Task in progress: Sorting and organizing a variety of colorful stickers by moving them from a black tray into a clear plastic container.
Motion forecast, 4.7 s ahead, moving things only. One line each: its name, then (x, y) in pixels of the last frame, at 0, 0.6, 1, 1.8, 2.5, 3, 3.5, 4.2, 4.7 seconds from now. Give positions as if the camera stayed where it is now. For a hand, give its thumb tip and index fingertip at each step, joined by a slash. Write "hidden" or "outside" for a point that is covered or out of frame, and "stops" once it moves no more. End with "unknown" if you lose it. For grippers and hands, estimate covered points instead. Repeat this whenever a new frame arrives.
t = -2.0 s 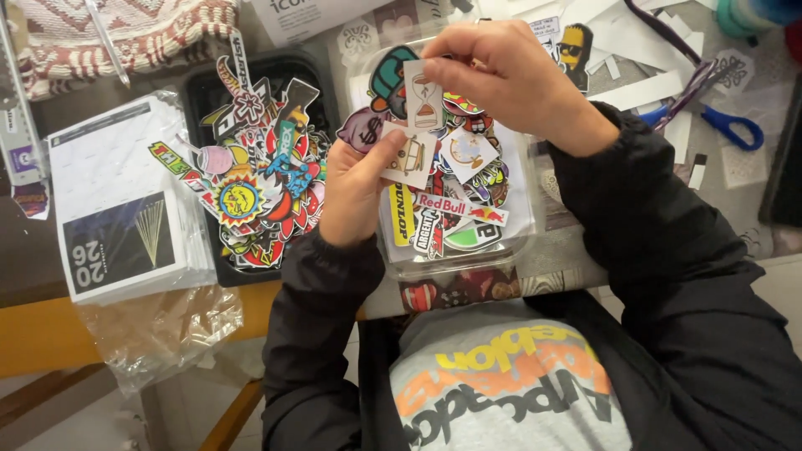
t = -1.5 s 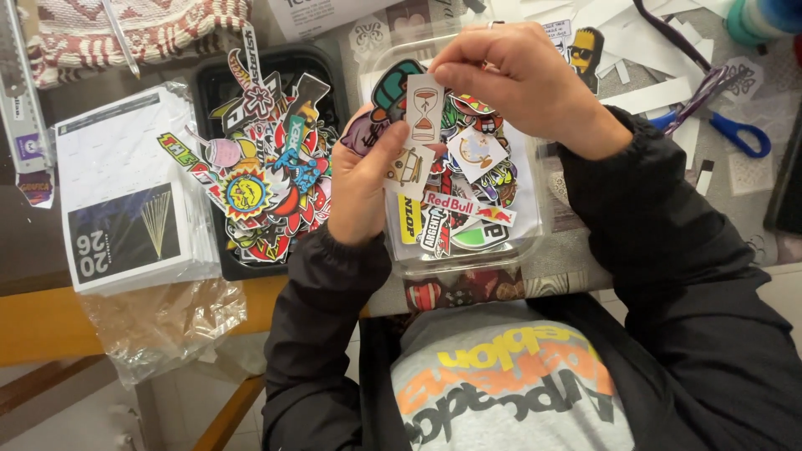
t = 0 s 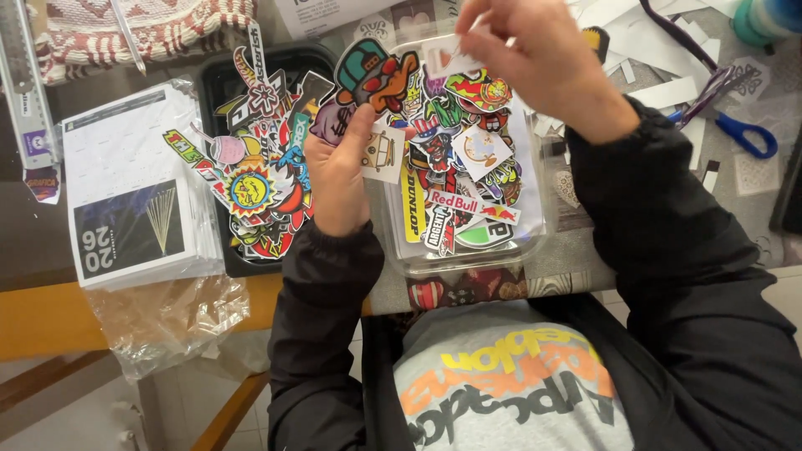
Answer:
white hourglass sticker: (449, 56) (439, 75) (432, 89) stops
duck with teal cap sticker: (377, 78) (421, 100) (473, 199) (453, 214) stops
orange camper van sticker: (382, 153) (409, 168) (392, 151) (394, 145) (481, 183) stops
purple money bag sticker: (335, 121) (370, 131) (355, 109) (349, 118) (406, 130) (456, 126) (480, 134) stops
yellow sun sticker: (251, 190) (251, 190) (251, 190) (251, 190) (251, 190) (251, 190) (251, 190) (251, 190) (267, 184)
left hand: (372, 106)/(383, 117) (411, 129)/(421, 116) (385, 108)/(413, 106) (378, 115)/(382, 79) (413, 140)/(432, 108) (452, 208)/(451, 157) (257, 221)/(249, 199) (253, 179)/(180, 129) (286, 187)/(260, 157)
right hand: (463, 38)/(467, 46) (433, 84)/(438, 75) (468, 188)/(476, 181) (407, 136)/(424, 136) (465, 137)/(458, 91) (481, 88)/(471, 91) (498, 114)/(468, 75) (500, 132)/(474, 89) (496, 141)/(472, 94)

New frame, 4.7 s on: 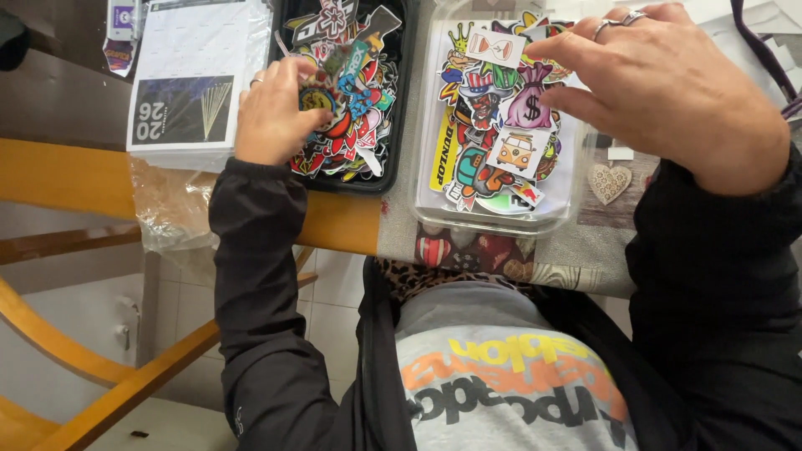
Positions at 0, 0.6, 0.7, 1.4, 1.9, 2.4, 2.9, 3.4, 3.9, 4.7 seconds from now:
bunch of colorful stickers: (332, 93) (344, 94) (342, 91) (304, 52) (350, 58) (367, 62) (361, 58) (398, 20) (479, 32) (449, 19)
long-haired Bart Simpson sticker: hidden hidden hidden hidden hidden hidden hidden hidden outside (527, 33)
Powerpuff Girl Blossom sticker: hidden hidden hidden hidden hidden hidden hidden (430, 78) (496, 87) (499, 43)
yellow sun sticker: (315, 103) (334, 104) (331, 101) (292, 65) (333, 60) (349, 62) (343, 57) (380, 31) (457, 40) (428, 31)
South Park Kenny sticker: hidden hidden hidden (323, 79) (363, 92) (365, 97) (363, 91) (418, 73) (486, 81) (470, 54)
blue screaming hand sticker: (358, 95) hidden hidden hidden hidden hidden hidden (436, 24) (507, 30) outside
left hand: (330, 114)/(314, 78) (346, 121)/(337, 75) (341, 118)/(331, 40) (303, 60)/(298, 24) (348, 70)/(355, 25) (361, 68)/(357, 47) (360, 63)/(359, 41) (404, 40)/outside (474, 47)/outside (440, 31)/(428, 1)
right hand: (545, 102)/(534, 51) (543, 102)/(536, 53) (544, 105)/(537, 50) (540, 103)/(536, 52) (543, 105)/(535, 52) (541, 108)/(538, 53) (539, 107)/(533, 53) (543, 42)/(540, 6) (524, 44)/(509, 31) (561, 39)/outside

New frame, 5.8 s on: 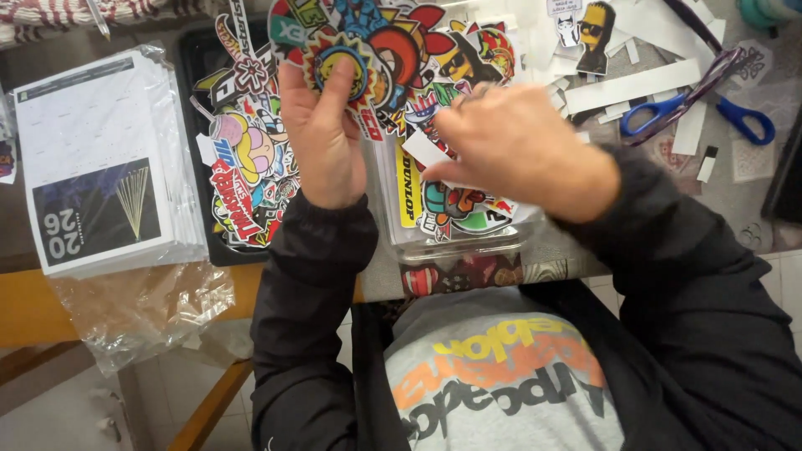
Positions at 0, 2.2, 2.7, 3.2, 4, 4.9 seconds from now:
bunch of colorful stickers: (355, 53) (367, 73) (373, 82) (434, 102) (426, 89) (404, 67)
pink Dentist sticker: (426, 152) (441, 207) stops
Powerpuff Girl Blossom sticker: (424, 35) (488, 68) (429, 166) stops
yellow sun sticker: (340, 70) (350, 79) (345, 74) (410, 98) (415, 97) (405, 81)
red Wiseco strip sticker: (370, 120) (376, 125) (378, 121) (419, 150) (424, 149) hidden
South Park Kenny sticker: (392, 59) (403, 71) (414, 79) (465, 102) (464, 94) (448, 65)
blue screaming hand sticker: (361, 16) hidden hidden hidden (449, 57) (414, 35)
green Motorex sticker: (289, 30) hidden hidden hidden (370, 55) (352, 61)
left hand: (343, 63)/(319, 33) (359, 70)/(330, 36) (356, 67)/(313, 34) (418, 92)/(407, 56) (421, 94)/(412, 58) (394, 91)/(388, 59)
right hand: (426, 176)/(468, 133) (541, 53)/(551, 76) (476, 102)/(473, 87) (489, 69)/(525, 83) (462, 89)/(453, 83) (400, 138)/(393, 136)

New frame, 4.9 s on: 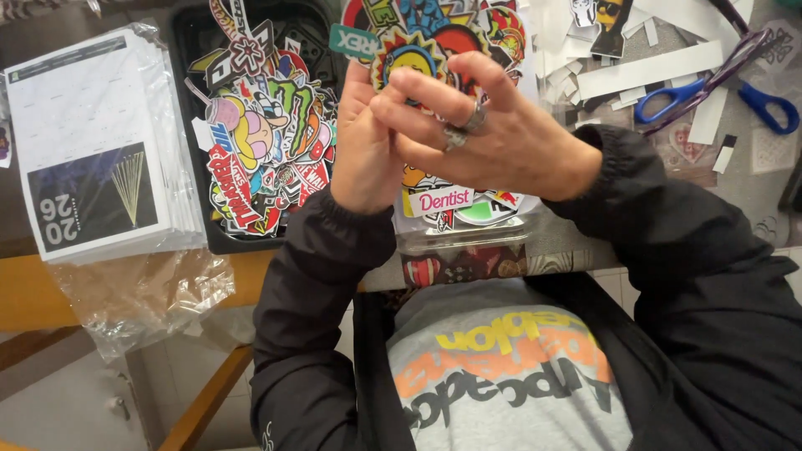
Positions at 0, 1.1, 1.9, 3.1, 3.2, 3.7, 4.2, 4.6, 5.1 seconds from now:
bunch of colorful stickers: (411, 50) (409, 54) (389, 46) (368, 21) (384, 26) (402, 39) (403, 41) (448, 70) (397, 38)
yellow sun sticker: (411, 65) (413, 70) (464, 35) (436, 125) stops
red Wiseco strip sticker: hidden (429, 127) (437, 104) (411, 16) (425, 22) (465, 48) (526, 114) stops
The Doctor lettering sticker: hidden (389, 6) (395, 12) outside outside outside outside outside (549, 37)
orange Simpsons character sticker: hidden hidden hidden hidden hidden (401, 76) (402, 75) (446, 104) (409, 76)
South Park Kenny sticker: (457, 48) (457, 65) hidden (430, 42) (442, 51) (444, 62) (445, 72) (488, 115) (450, 62)
blue screaming hand sticker: (422, 15) (428, 13) hidden outside (394, 2) (434, 27) (432, 30) (487, 70) (416, 15)
green Motorex sticker: (356, 43) (350, 36) (353, 56) (316, 28) (331, 33) (366, 42) (361, 40) (430, 38) (350, 7)
left hand: (400, 76)/(394, 40) (415, 74)/(392, 37) (409, 107)/(419, 89) (399, 42)/(397, 2) (412, 48)/(436, 43) (425, 69)/(416, 76) (419, 56)/(425, 28) (475, 98)/(463, 66) (406, 57)/(398, 73)
right hand: (405, 126)/(398, 124) (471, 61)/(480, 36) (476, 45)/(487, 34) (479, 13)/outside (478, 10)/outside (471, 26)/(499, 17) (500, 65)/(509, 33) (466, 18)/outside (539, 10)/(530, 16)

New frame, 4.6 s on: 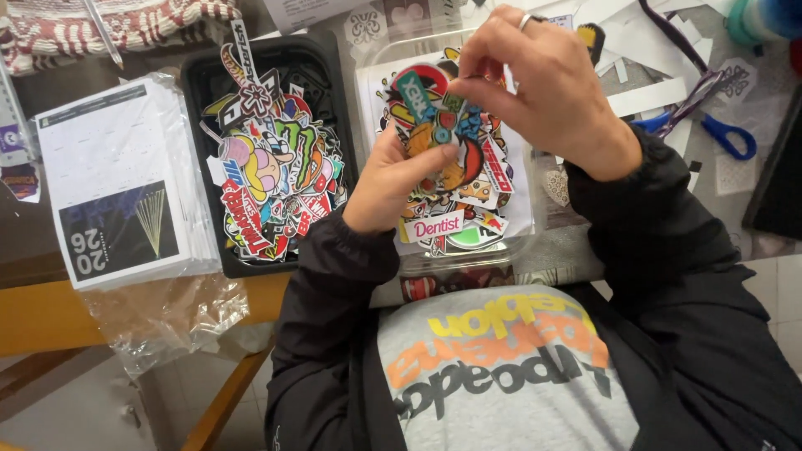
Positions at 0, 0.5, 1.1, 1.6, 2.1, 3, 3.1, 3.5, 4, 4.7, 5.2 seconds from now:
bunch of colorful stickers: (432, 123) (387, 99) (400, 100) (389, 86) (381, 90) (370, 87) (371, 87) (387, 89) (389, 88) (382, 85) (366, 86)
The Doctor lettering sticker: (447, 119) (500, 141) (467, 160) stops
orange Simpsons character sticker: (432, 150) (398, 131) (411, 135) (409, 123) (404, 120) (491, 143) (493, 167) stops
South Park Kenny sticker: (469, 160) (433, 119) (448, 127) (446, 107) (438, 101) (424, 92) (428, 91) (444, 96) (448, 94) (448, 83) (492, 59)
Spitfire flame head sticker: hidden (418, 116) (435, 119) (425, 98) (427, 126) (401, 103) (403, 103) (419, 108) (420, 109) (417, 109) (400, 105)
blue screaming hand sticker: (466, 123) (403, 80) (426, 85) (409, 69) (404, 74) (385, 66) (388, 66) (408, 69) (411, 70) (407, 61) (394, 63)
green Motorex sticker: (416, 96) (346, 76) (363, 81) (353, 79) (350, 97) (336, 97) (339, 98) (354, 98) (355, 97) (351, 89) (334, 93)
left hand: (456, 148)/(446, 118) (395, 114)/(389, 128) (411, 125)/(400, 95) (412, 114)/(412, 84) (412, 117)/(410, 84) (410, 118)/(418, 85) (412, 118)/(405, 61) (422, 125)/(417, 98) (414, 128)/(408, 120) (403, 119)/(389, 123) (388, 115)/(394, 102)
right hand: (446, 83)/(469, 68) (508, 74)/(501, 77) (469, 68)/(472, 48) (432, 143)/(435, 78) (424, 105)/(422, 84) (482, 105)/(474, 104) (466, 94)/(460, 87) (449, 76)/(460, 75) (456, 77)/(469, 77) (467, 63)/(476, 64) (497, 19)/(494, 18)

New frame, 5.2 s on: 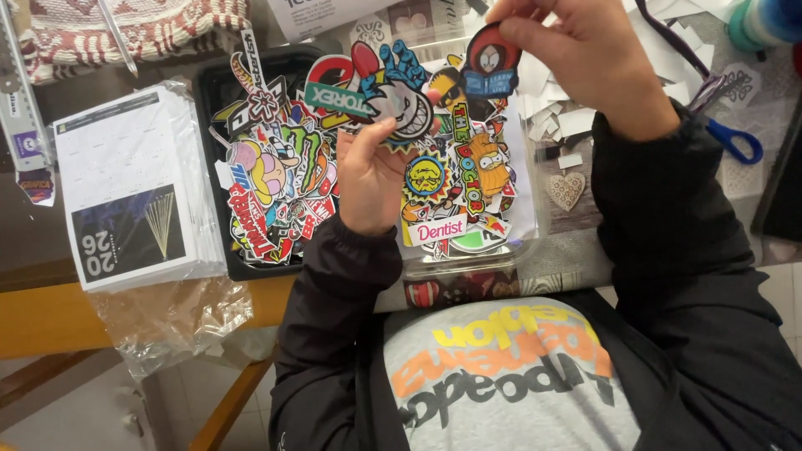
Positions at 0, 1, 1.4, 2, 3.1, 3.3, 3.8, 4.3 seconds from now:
bunch of colorful stickers: (370, 91) (391, 95) (399, 98) (383, 96) (368, 98) (356, 96) (374, 110) (383, 103)
South Park Kenny sticker: (491, 63) hidden hidden hidden (472, 80) stops
Spitfire flame head sticker: (402, 110) (425, 120) (437, 121) (460, 83) (488, 153) stops
blue screaming hand sticker: (397, 69) (431, 78) (439, 79) (422, 97) (469, 117) (462, 165) (465, 205) (465, 205)
green Motorex sticker: (338, 99) (364, 100) (378, 104) (363, 105) (360, 109) (344, 108) (366, 115) (388, 118)
left hand: (391, 120)/(397, 108) (416, 122)/(415, 98) (429, 126)/(427, 108) (410, 116)/(409, 106) (396, 112)/(395, 100) (384, 108)/(381, 104) (381, 108)/(382, 85) (419, 120)/(422, 105)
right hand: (497, 27)/(494, 26) (450, 84)/(455, 65) (447, 78)/(467, 69) (459, 84)/(476, 89) (481, 76)/(472, 75) (468, 133)/(459, 128) (462, 195)/(450, 198) (437, 133)/(470, 110)

